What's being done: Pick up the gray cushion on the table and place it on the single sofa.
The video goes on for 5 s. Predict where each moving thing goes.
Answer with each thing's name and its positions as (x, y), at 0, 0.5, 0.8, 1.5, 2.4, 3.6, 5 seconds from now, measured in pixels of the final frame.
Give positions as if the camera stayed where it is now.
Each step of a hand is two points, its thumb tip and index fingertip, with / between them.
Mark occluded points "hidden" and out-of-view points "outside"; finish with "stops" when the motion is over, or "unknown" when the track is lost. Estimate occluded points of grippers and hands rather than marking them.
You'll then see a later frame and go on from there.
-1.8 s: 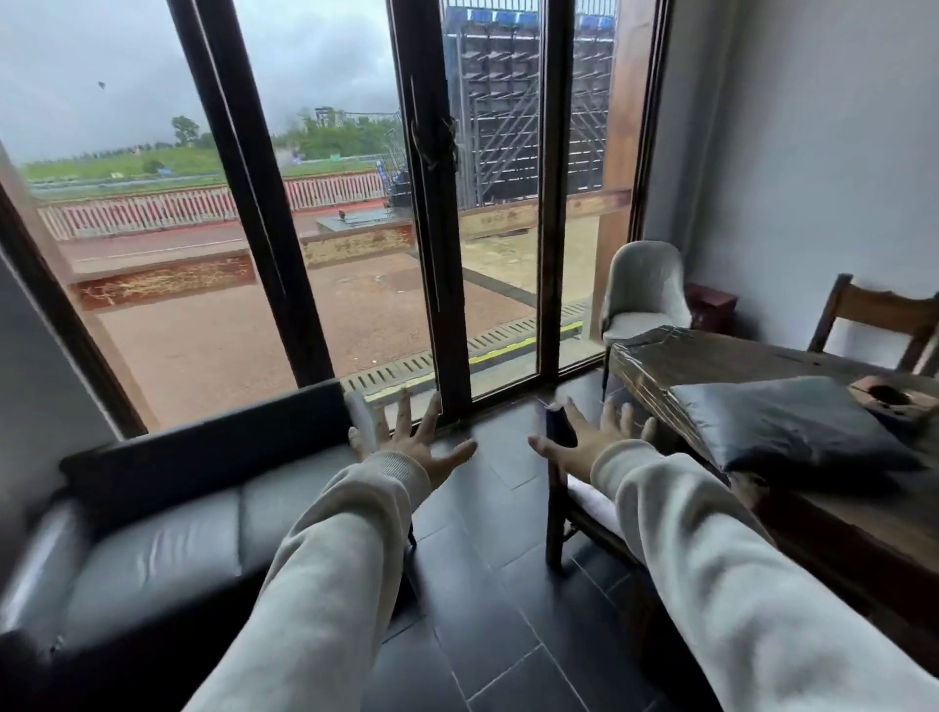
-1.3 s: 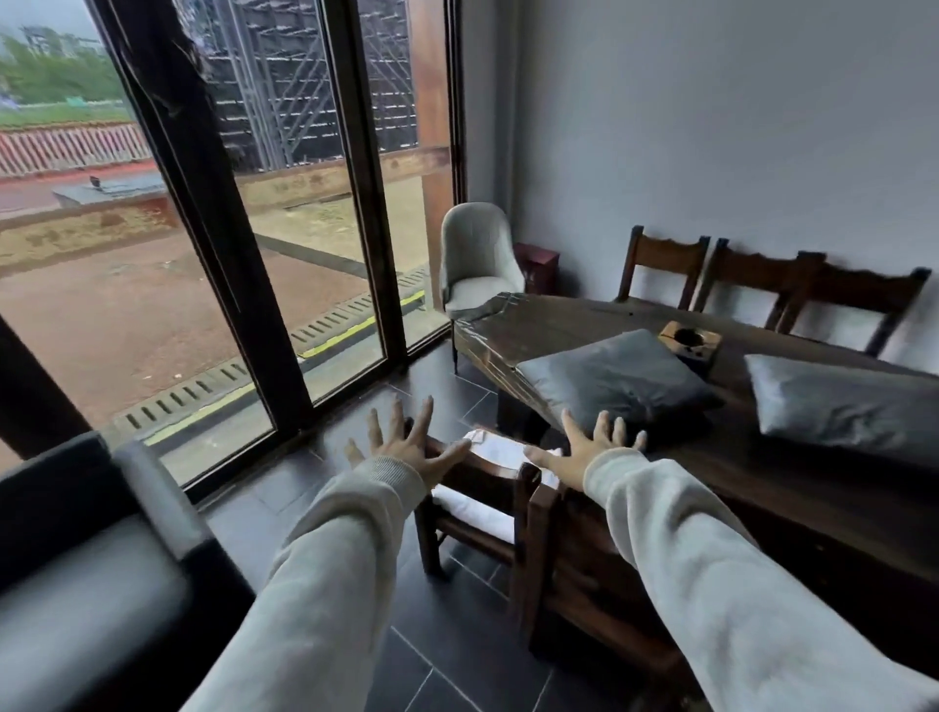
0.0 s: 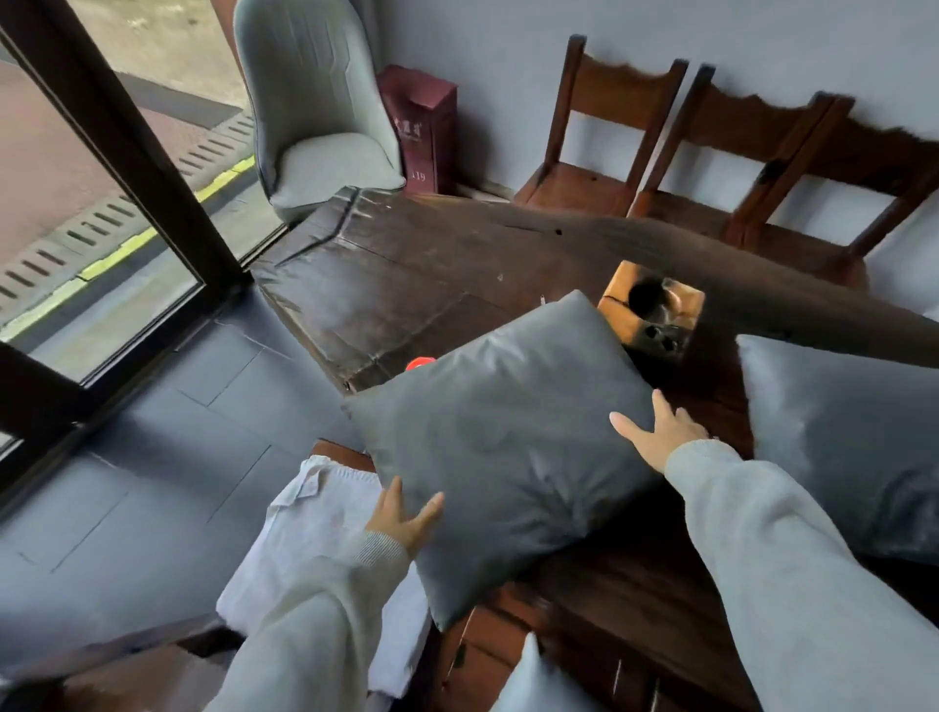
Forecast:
large gray cushion: (506, 440) (502, 442) (465, 474) outside hidden outside outside
left hand: (442, 496)/(408, 482) (434, 469)/(382, 459) (373, 499)/(336, 483) outside unknown
right hand: (615, 410)/(659, 391) (596, 383)/(645, 376) (565, 409)/(595, 417) outside/(17, 542) unknown

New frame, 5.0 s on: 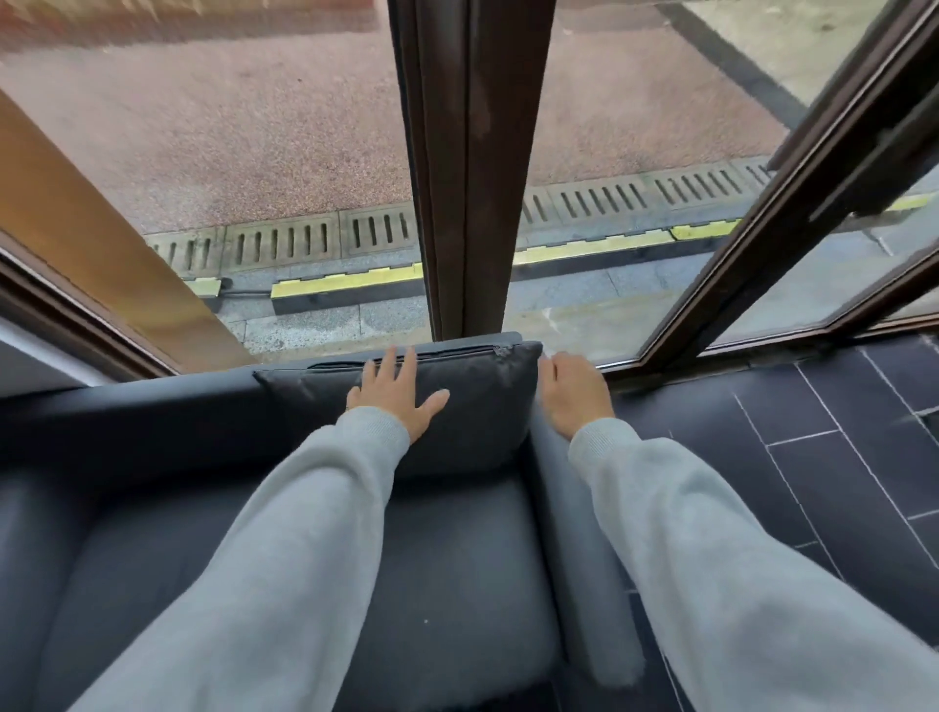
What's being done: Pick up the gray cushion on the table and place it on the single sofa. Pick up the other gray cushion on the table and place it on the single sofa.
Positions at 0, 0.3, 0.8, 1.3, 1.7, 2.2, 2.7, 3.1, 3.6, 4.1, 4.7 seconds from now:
left hand: (441, 389)/(407, 347) (805, 517)/(685, 365) unknown
right hand: (549, 361)/(549, 381) (820, 481)/(851, 410) unknown

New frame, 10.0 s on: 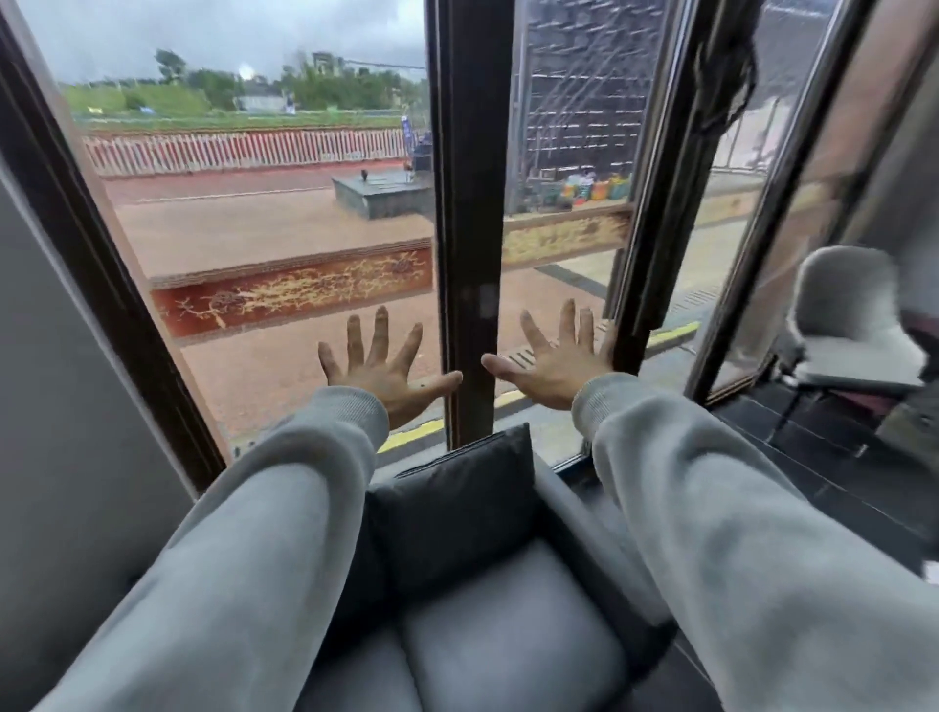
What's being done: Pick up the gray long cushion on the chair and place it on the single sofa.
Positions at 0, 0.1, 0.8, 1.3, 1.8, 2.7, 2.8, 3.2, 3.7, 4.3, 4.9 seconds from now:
left hand: (459, 375)/(417, 321) (535, 374)/(488, 316) outside outside outside outside outside outside outside outside outside
right hand: (484, 356)/(524, 309) (564, 365)/(606, 315) outside unknown

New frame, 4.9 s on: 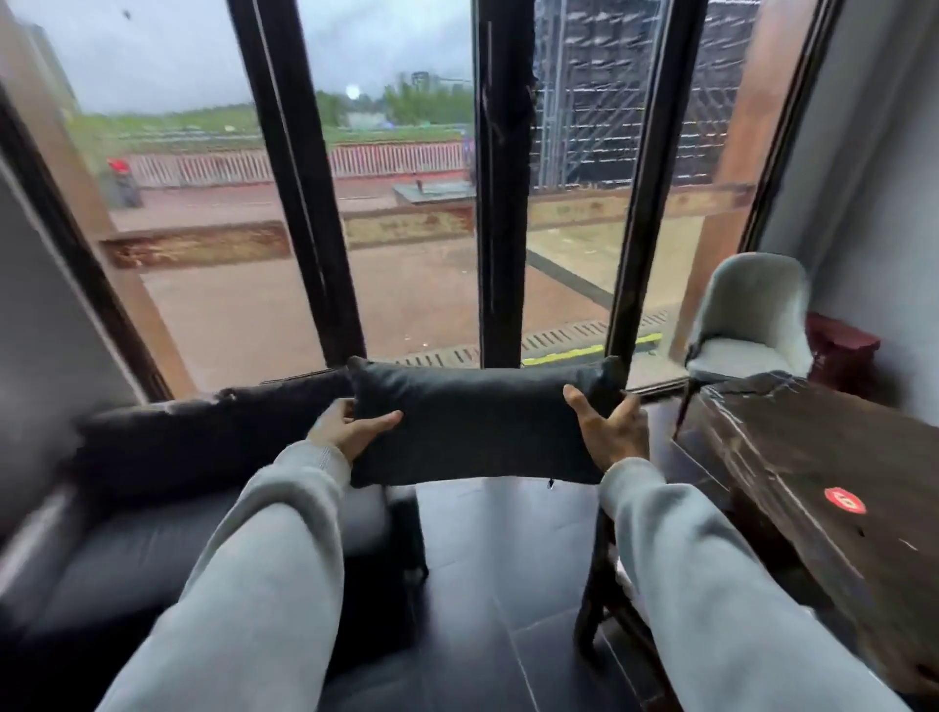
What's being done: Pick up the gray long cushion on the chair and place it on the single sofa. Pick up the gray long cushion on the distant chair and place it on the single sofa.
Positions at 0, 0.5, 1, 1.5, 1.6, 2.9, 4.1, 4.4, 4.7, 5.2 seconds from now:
long gray cushion: (481, 423) (189, 432) (85, 447) (28, 475) (26, 478) (63, 548) hidden hidden hidden hidden
left hand: (403, 418)/(373, 411) (74, 441)/(41, 444) outside outside outside (30, 572)/(13, 596) outside unknown
right hand: (568, 388)/(613, 402) (252, 377)/(300, 379) (127, 384)/(167, 381) (56, 418)/(90, 409) (54, 423)/(85, 414) (84, 508)/(88, 498) outside unknown

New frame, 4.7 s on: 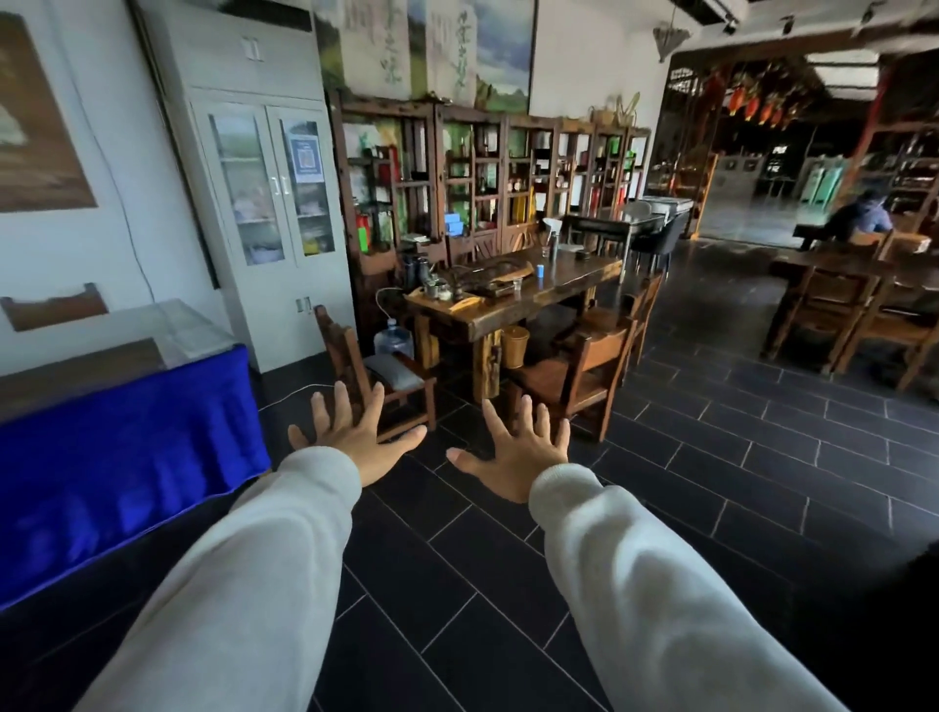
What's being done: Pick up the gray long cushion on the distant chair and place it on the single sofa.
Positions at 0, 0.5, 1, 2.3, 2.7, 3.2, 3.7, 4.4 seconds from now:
long gray cushion: (393, 371) (393, 371) (393, 371) (393, 371) (393, 371) (394, 368) (453, 335) (548, 356)
left hand: (424, 427)/(377, 383) (423, 350)/(388, 325) (407, 315)/(380, 302) (388, 306)/(378, 304) (387, 340)/(381, 339) (388, 352)/(379, 352) (439, 316)/(437, 320) (538, 316)/(560, 330)
right hand: (450, 448)/(488, 398) (456, 348)/(479, 322) (423, 310)/(441, 294) (399, 308)/(418, 319) (402, 349)/(415, 358) (398, 368)/(420, 374) (454, 333)/(477, 343) (529, 346)/(547, 380)

